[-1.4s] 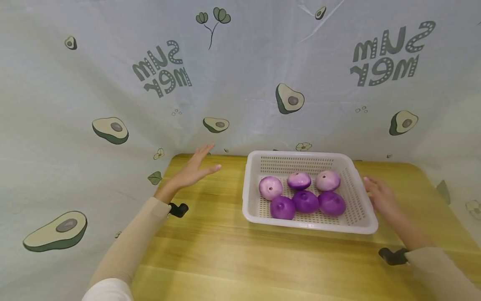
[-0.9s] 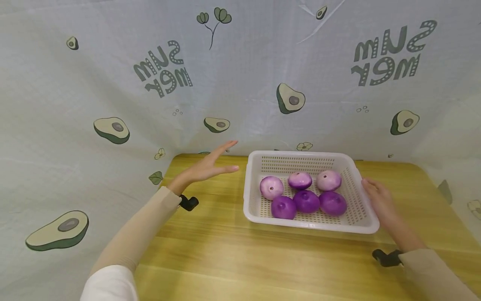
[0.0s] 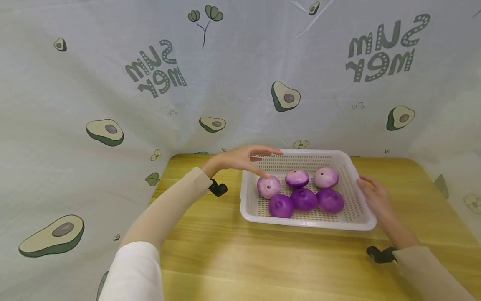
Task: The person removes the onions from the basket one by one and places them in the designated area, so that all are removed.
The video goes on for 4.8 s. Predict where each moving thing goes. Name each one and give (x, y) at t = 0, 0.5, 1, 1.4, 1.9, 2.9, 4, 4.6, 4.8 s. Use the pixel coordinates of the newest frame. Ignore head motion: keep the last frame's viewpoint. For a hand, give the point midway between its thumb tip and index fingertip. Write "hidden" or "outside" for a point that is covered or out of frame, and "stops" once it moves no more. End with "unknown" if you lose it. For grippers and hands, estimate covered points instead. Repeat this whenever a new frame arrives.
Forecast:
dark purple onion: (281, 207) (281, 207) (281, 207) (281, 207) (281, 207) (281, 208) (282, 195) (279, 179) (276, 176)
left hand: (285, 164) (296, 173) (300, 186) (299, 200) (296, 206) (293, 211) (296, 196) (292, 178) (288, 175)

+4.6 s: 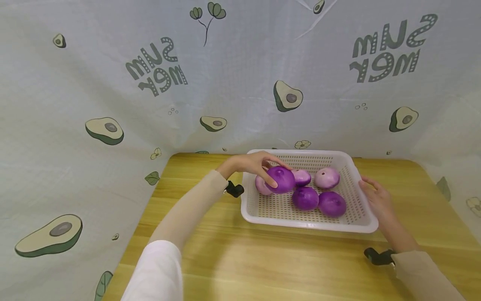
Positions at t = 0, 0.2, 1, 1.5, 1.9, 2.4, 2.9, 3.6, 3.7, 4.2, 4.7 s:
dark purple onion: (280, 180) (277, 177) (255, 162) (237, 158) (221, 158) (207, 164) (199, 169) (196, 173) stops
left hand: (294, 179) (290, 176) (267, 159) (248, 154) (232, 154) (218, 159) (209, 164) (206, 169) (206, 169) (206, 166) (210, 152)

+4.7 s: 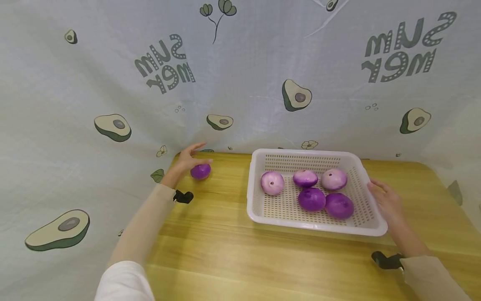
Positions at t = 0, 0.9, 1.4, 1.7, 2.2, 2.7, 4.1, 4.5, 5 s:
left hand: (216, 151) (262, 143) (292, 148) (304, 159) (319, 180) (322, 189) (326, 204) stops

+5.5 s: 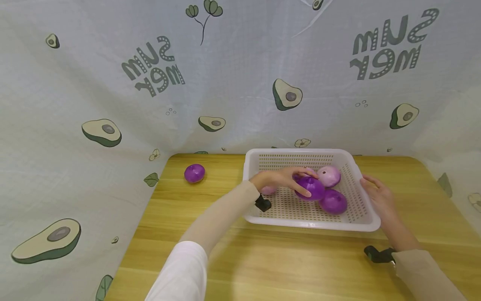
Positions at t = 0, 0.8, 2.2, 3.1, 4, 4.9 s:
dark purple onion: (310, 188) (301, 160) (241, 145) (225, 164) (221, 172) (221, 172)
left hand: (324, 188) (314, 156) (252, 140) (235, 159) (231, 168) (231, 169)

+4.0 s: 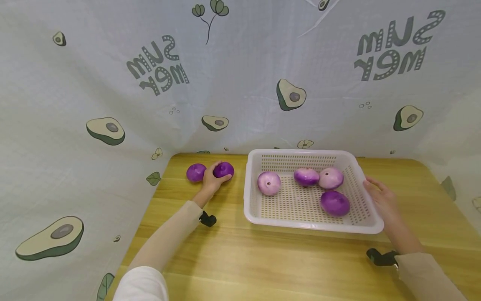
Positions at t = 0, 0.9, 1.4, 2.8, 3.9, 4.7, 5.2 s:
left hand: (234, 168) (234, 169) (233, 171) (254, 154) (294, 160) (293, 176) (288, 182)

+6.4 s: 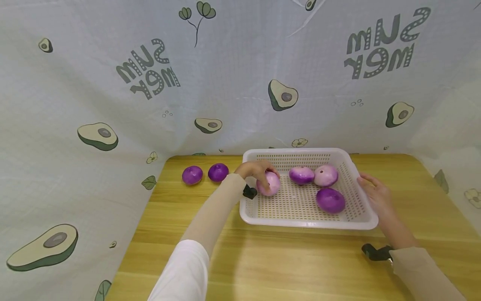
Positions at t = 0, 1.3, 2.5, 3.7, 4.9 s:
pale pink-purple onion: (268, 184) (285, 170) (256, 164) (212, 170) (176, 185)
left hand: (284, 186) (300, 171) (270, 162) (223, 168) (187, 182)

